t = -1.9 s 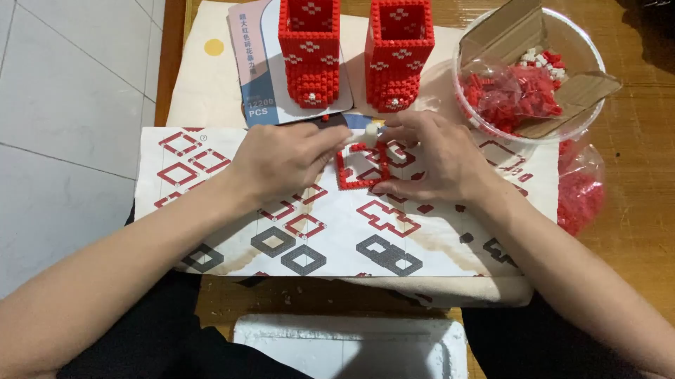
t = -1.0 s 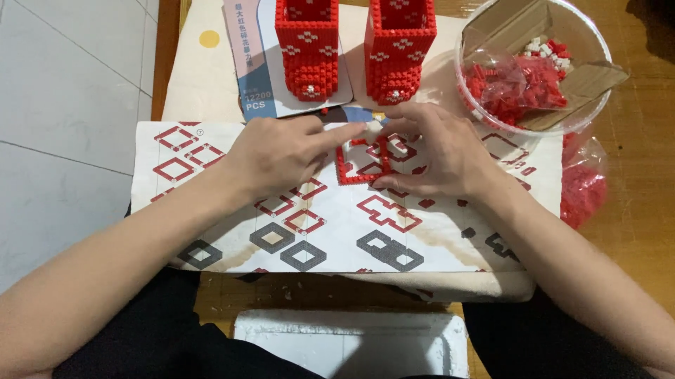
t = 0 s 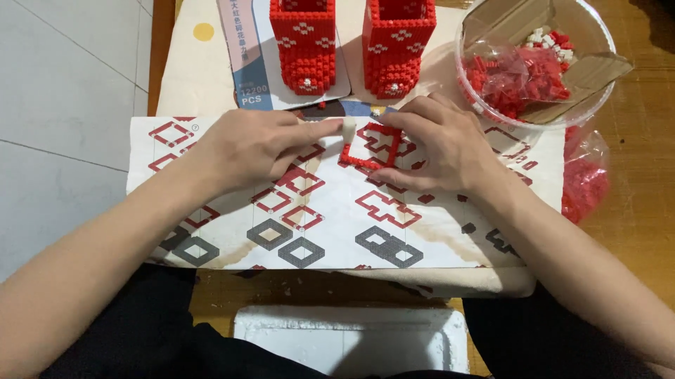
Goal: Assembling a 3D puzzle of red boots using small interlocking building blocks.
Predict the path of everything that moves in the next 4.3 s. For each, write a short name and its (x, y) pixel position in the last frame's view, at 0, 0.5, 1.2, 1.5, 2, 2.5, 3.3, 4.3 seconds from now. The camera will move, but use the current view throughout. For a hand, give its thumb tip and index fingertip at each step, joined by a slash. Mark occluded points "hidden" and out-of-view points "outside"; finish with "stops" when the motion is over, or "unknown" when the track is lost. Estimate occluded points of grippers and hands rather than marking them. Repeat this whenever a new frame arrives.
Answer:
small cream toy mallet: (342, 128) (341, 143) (364, 159) (367, 160) (376, 150) (385, 143) (396, 120) (311, 130)
left hand: (310, 144)/(341, 125) (308, 150)/(342, 136) (324, 164)/(363, 152) (326, 169)/(365, 159) (338, 162)/(374, 146) (351, 157)/(383, 138) (344, 135)/(391, 115) (283, 126)/(297, 121)
right hand: (374, 174)/(382, 122) (372, 176)/(379, 124) (383, 171)/(375, 121) (393, 166)/(377, 122) (396, 161)/(378, 123) (383, 186)/(374, 98) (380, 170)/(405, 69) (496, 54)/(482, 58)

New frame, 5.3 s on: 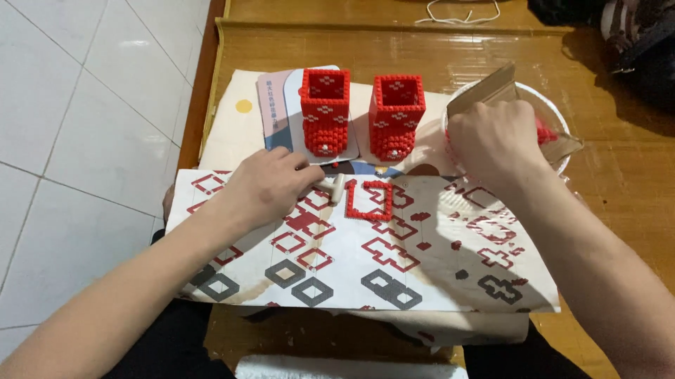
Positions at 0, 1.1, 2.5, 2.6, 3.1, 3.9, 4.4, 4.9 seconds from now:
red square frame of building blocks: (369, 200) (369, 200) (372, 199) (371, 201) (390, 194) (412, 213) stops
small cream toy mallet: (327, 186) (329, 188) hidden hidden (288, 173) stops
left hand: (318, 181)/(316, 180) (313, 176)/(325, 167) (355, 181)/(358, 169) (353, 183)/(361, 175) (367, 184)/(376, 168) (384, 198)/(394, 179) (398, 218)/(402, 185) (397, 210)/(401, 187)
right hand: (466, 147)/(473, 158) (489, 138)/(481, 151) (363, 231)/(376, 171) (368, 225)/(375, 182) (386, 217)/(394, 162) (417, 199)/(410, 184) (425, 200)/(421, 194) (423, 202)/(423, 189)

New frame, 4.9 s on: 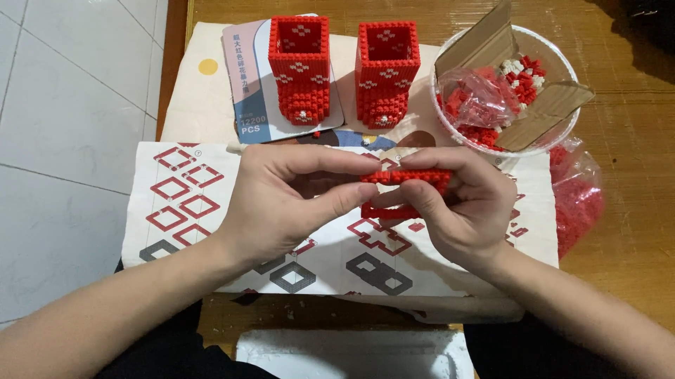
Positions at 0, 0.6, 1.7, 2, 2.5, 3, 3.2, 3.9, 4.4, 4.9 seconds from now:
left hand: (372, 193)/(377, 164) (372, 193)/(376, 175) (373, 192)/(373, 173) (372, 188)/(373, 171) (370, 190)/(374, 175) (371, 187)/(371, 174) (370, 188)/(370, 176) (373, 191)/(371, 182) (373, 190)/(371, 184) (382, 182)/(377, 184)

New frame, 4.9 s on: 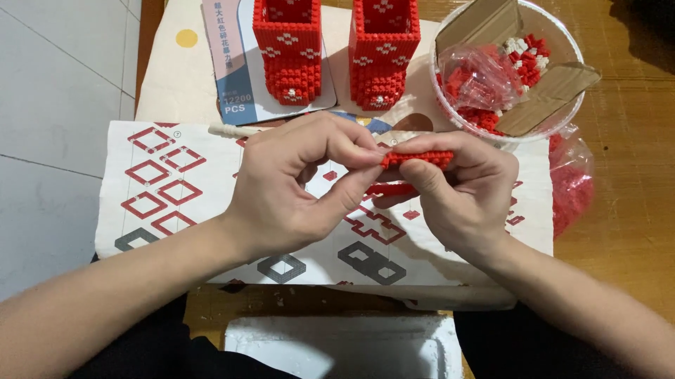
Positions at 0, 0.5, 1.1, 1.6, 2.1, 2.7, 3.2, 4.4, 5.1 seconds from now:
red square frame of building blocks: (408, 172) (425, 175) (435, 190) (440, 200) (447, 196) (433, 196) (440, 203) (429, 198) (419, 169)
left hand: (378, 166)/(373, 168) (385, 177)/(391, 163) (409, 204)/(400, 186) (404, 219)/(396, 206) (418, 210)/(409, 184) (403, 206)/(395, 201) (401, 207)/(406, 192) (391, 191)/(392, 173) (377, 180)/(371, 166)
right hand: (406, 158)/(403, 153) (423, 186)/(421, 162) (435, 204)/(431, 181) (433, 216)/(432, 191) (443, 210)/(433, 185) (426, 216)/(425, 185) (453, 188)/(427, 181) (434, 178)/(418, 180) (437, 137)/(413, 145)

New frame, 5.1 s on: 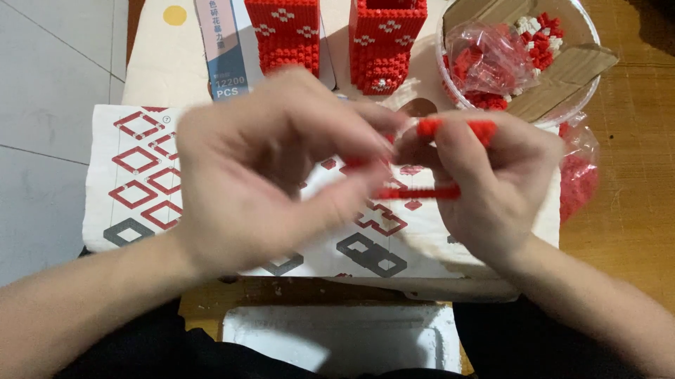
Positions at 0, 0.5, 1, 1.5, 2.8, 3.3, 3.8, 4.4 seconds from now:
red square frame of building blocks: (427, 158) (383, 148) (381, 148) (381, 149) (386, 148) (375, 164) (368, 177) (363, 175)
small cream toy mallet: (229, 124) (229, 124) (229, 124) (229, 124) (229, 124) (274, 135) (308, 143) (346, 124)
left hand: (383, 170)/(378, 154) (352, 129)/(363, 116) (359, 134)/(368, 125) (360, 132)/(368, 126) (364, 124)/(371, 119) (361, 131)/(370, 127) (297, 162)/(279, 133) (283, 144)/(336, 119)
right hand: (448, 123)/(421, 131) (385, 124)/(369, 123) (379, 124)/(366, 129) (378, 124)/(366, 129) (382, 123)/(372, 123) (393, 127)/(387, 113) (367, 204)/(379, 162) (362, 209)/(380, 156)

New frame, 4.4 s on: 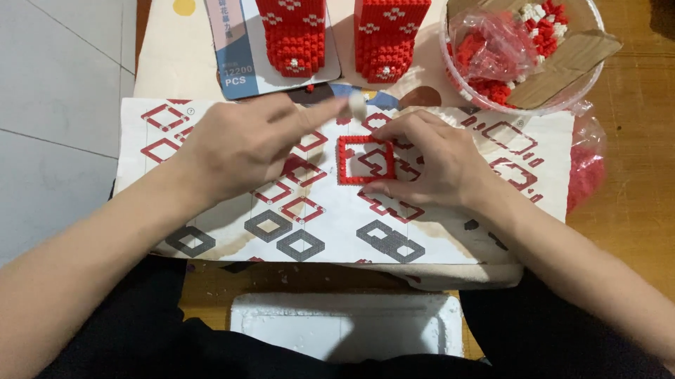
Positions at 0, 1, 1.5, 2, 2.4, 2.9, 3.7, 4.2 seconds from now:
red square frame of building blocks: (365, 159) (392, 169) (384, 159) (421, 191) (404, 187) (382, 176) (370, 163) (366, 158)
small cream toy mallet: (348, 106) (300, 126) (267, 116) stops
left hand: (288, 129)/(339, 104) (311, 140)/(321, 110) (367, 185)/(394, 166) (397, 194)/(403, 191) (397, 183)/(399, 167) (387, 166)/(386, 157) (369, 159)/(375, 150) (374, 146)/(367, 135)
right hand: (364, 193)/(382, 140) (380, 195)/(458, 144) (417, 195)/(439, 142) (436, 218)/(439, 192) (441, 194)/(436, 161) (422, 169)/(418, 156) (399, 153)/(397, 141) (394, 140)/(393, 133)

